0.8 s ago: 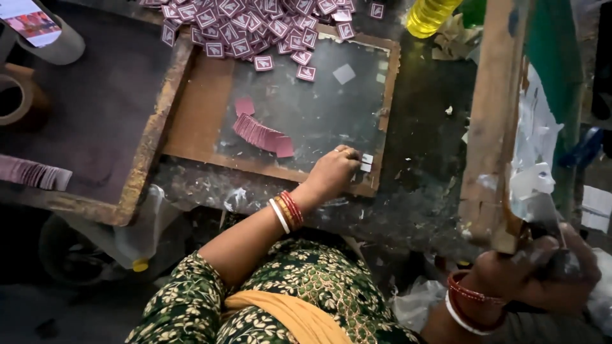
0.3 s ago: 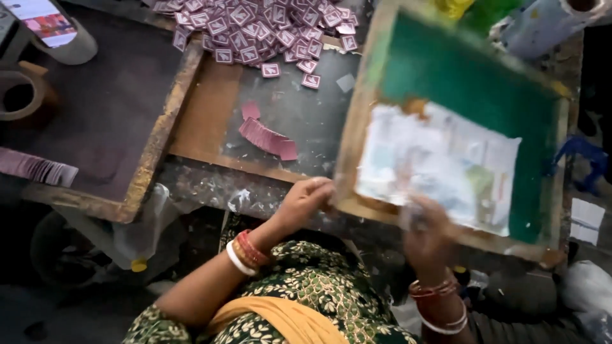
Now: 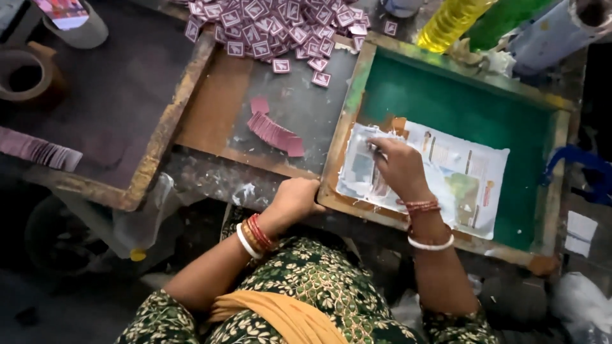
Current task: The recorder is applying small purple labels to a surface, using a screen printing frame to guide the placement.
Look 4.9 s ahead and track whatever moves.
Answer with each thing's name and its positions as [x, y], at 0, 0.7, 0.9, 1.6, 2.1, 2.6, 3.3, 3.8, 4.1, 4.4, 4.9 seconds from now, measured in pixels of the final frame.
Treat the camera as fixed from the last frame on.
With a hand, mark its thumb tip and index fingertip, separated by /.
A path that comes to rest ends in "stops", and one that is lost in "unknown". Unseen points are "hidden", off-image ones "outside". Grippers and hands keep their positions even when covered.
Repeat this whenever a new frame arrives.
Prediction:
wooden screen printing frame with green mesh: [451, 153] [501, 119] [532, 121] [532, 131] [536, 132] [540, 135] [472, 123] [452, 146] [464, 137] [516, 130] [539, 137]
small ink-covered squeegee: [373, 148] [502, 214] [544, 203] [546, 207] [549, 203] [553, 203] [426, 207] [363, 151] [408, 210] [522, 215] [560, 212]
small purple label: hidden hidden hidden [352, 155] hidden hidden hidden hidden hidden [361, 167] hidden
left hand: [325, 209]/[313, 194] [360, 174]/[365, 165] [357, 150]/[353, 147] [343, 172]/[352, 164] [357, 171]/[362, 167] [364, 167]/[366, 165] [351, 210]/[352, 209] [323, 207]/[310, 196] [348, 227]/[344, 209] [356, 167]/[354, 161] [300, 145]/[294, 132]
right hand: [372, 156]/[371, 148] [489, 228]/[500, 219] [550, 247]/[564, 238] [558, 248]/[563, 244] [561, 249]/[572, 246] [566, 244]/[578, 240] [432, 207]/[435, 197] [365, 167]/[359, 155] [393, 211]/[396, 202] [508, 235]/[521, 226] [563, 266]/[590, 274]

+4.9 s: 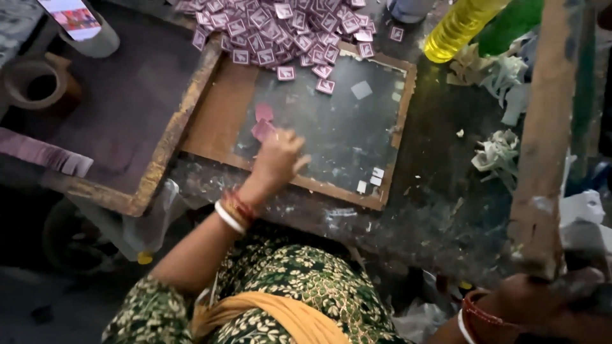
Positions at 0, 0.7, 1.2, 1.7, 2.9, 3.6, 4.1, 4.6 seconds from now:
wooden screen printing frame with green mesh: [557, 139] [554, 142] [529, 126] [458, 154] [578, 128] [594, 133] [556, 123] [478, 155]
small ink-covered squeegee: [581, 218] [579, 208] [527, 216] [375, 148] [606, 215] outside [555, 227] [393, 149]
left hand: [306, 150]/[300, 138] [363, 180]/[370, 173] [363, 195]/[371, 190] [332, 214]/[319, 203] [308, 128]/[301, 117] [365, 179]/[372, 172] [374, 211]/[381, 202] [336, 221]/[325, 208]
right hand: [586, 275]/outside [588, 260]/[588, 246] [541, 238]/[549, 230] [376, 160]/[374, 150] [583, 280]/outside [611, 287]/outside [499, 233]/[508, 220] [391, 156]/[387, 144]

